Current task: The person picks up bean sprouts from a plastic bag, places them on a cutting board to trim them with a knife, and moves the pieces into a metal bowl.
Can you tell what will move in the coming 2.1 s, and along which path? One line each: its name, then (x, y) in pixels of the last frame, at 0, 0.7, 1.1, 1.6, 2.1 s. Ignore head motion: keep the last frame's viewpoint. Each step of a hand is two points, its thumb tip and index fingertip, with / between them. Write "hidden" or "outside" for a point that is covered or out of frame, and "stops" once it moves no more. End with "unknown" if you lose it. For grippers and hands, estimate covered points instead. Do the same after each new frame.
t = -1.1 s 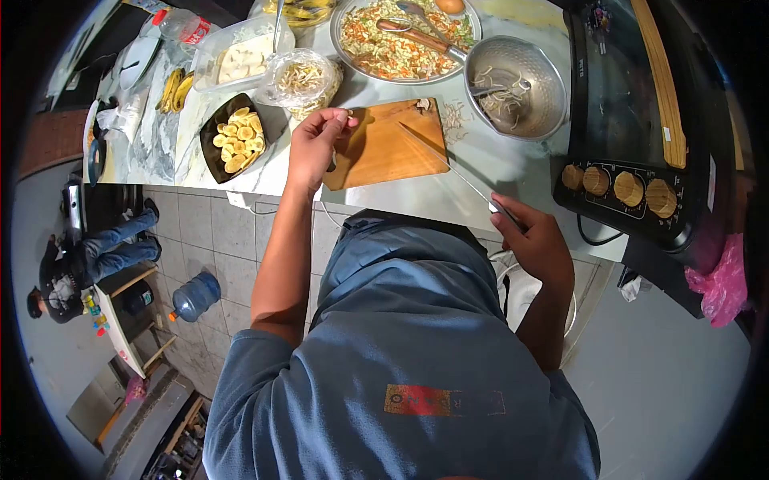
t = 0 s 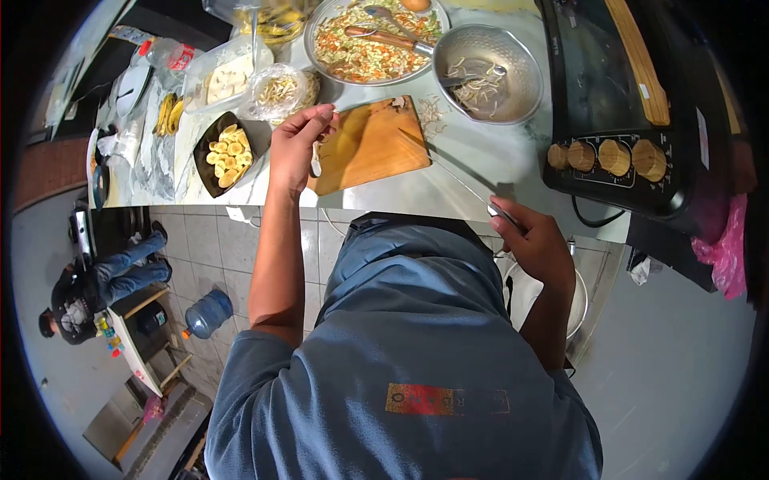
kitchen knife: (470, 190) (513, 214) (507, 215) (477, 195) (466, 194)
bean sprout: (334, 115) (457, 71) hidden hidden hidden
left hand: (325, 113)/(333, 108) (447, 69)/(454, 63) (425, 83)/(430, 78) (382, 140)/(379, 133) (387, 148)/(375, 140)
right hand: (493, 221)/(493, 201) (529, 254)/(529, 236) (524, 252)/(523, 236) (495, 226)/(494, 205) (483, 223)/(483, 204)

